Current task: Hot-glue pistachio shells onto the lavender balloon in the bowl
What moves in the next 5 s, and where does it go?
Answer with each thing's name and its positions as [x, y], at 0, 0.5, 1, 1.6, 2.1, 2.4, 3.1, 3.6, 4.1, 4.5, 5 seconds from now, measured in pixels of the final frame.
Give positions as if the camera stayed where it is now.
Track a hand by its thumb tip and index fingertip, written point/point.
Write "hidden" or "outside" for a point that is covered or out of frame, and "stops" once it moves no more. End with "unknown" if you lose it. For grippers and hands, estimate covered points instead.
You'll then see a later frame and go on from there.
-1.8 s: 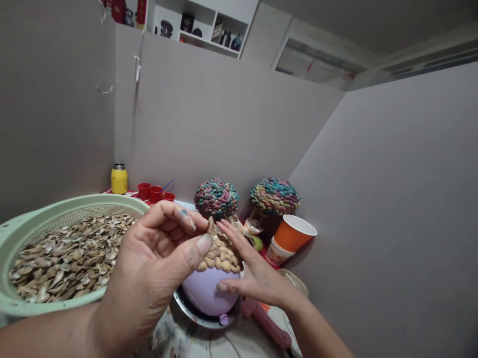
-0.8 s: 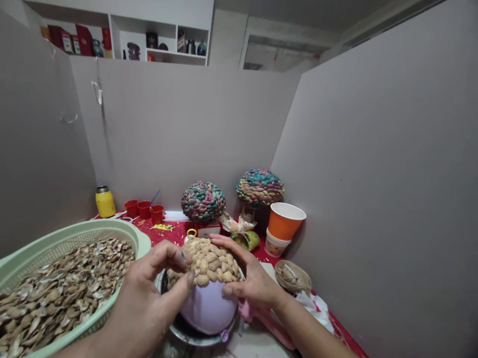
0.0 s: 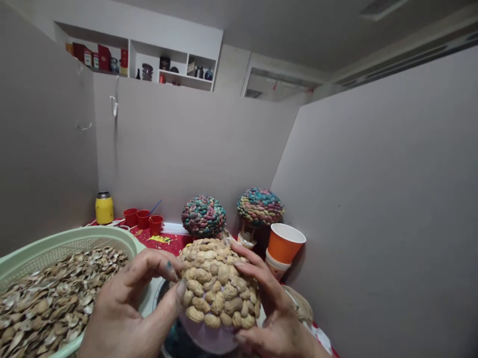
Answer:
shell-covered lavender balloon: [217, 295] [211, 288] [208, 287] [211, 286] [213, 285] [212, 284] [212, 285] [209, 295] [202, 296] [192, 298] [195, 295]
tan nut shell: [184, 274] [187, 283] [193, 292] [191, 287] [195, 285] [195, 286] hidden hidden hidden hidden hidden
left hand: [177, 281]/[173, 283] [185, 287]/[183, 291] [188, 298]/[193, 304] [186, 287]/[189, 290] [188, 287]/[194, 290] [189, 287]/[197, 290] [178, 266]/[182, 257] [188, 268]/[197, 259] [194, 283]/[205, 269] [198, 290]/[207, 274] [196, 286]/[204, 268]
right hand: [241, 340]/[240, 270] [236, 324]/[240, 266] [224, 326]/[230, 272] [230, 320]/[231, 263] [229, 321]/[230, 265] [227, 319]/[228, 264] [231, 322]/[229, 265] [232, 332]/[222, 266] [216, 327]/[203, 325] [215, 331]/[203, 331] [224, 306]/[215, 294]

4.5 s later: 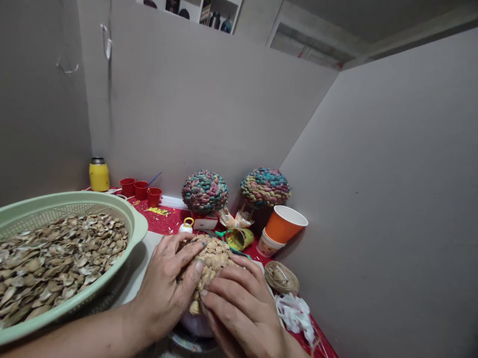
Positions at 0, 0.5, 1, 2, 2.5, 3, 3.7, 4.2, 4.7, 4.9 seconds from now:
left hand: [197, 263]/[207, 248] [195, 258]/[204, 241] [193, 262]/[203, 244] [200, 280]/[203, 240] [198, 278]/[204, 241] [198, 279]/[202, 242] [200, 281]/[204, 242] [197, 279]/[202, 243] [191, 261]/[198, 237] [191, 250]/[196, 234]
right hand: [214, 302]/[202, 303] [225, 280]/[218, 269] [222, 291]/[211, 281] [228, 251]/[217, 236] [227, 250]/[215, 237] [227, 251]/[215, 238] [227, 251]/[214, 237] [226, 251]/[215, 238] [227, 250]/[215, 235] [237, 245]/[226, 228]

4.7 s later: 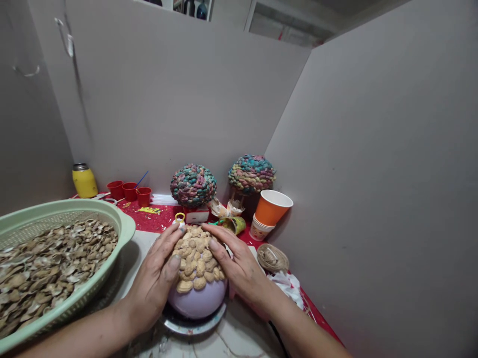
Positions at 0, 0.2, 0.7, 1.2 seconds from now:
pink hot glue gun: [250, 302] [250, 302] [243, 292] [246, 288]
left hand: [176, 256]/[184, 232] [175, 246]/[183, 229] [170, 240]/[179, 226] [161, 237]/[166, 218]
right hand: [210, 240]/[200, 228] [219, 235]/[210, 220] [246, 301]/[238, 285] [249, 292]/[243, 273]

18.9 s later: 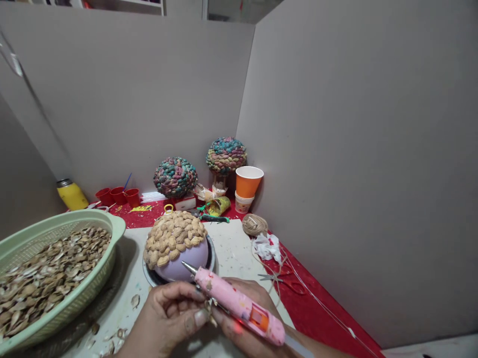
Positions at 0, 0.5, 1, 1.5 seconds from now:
pink hot glue gun: [236, 302] [238, 309] [241, 318] [249, 297]
tan nut shell: [210, 310] [192, 293] [181, 283] [202, 321]
left hand: [208, 315]/[205, 304] [190, 293]/[185, 284] [178, 281]/[173, 272] [192, 322]/[199, 324]

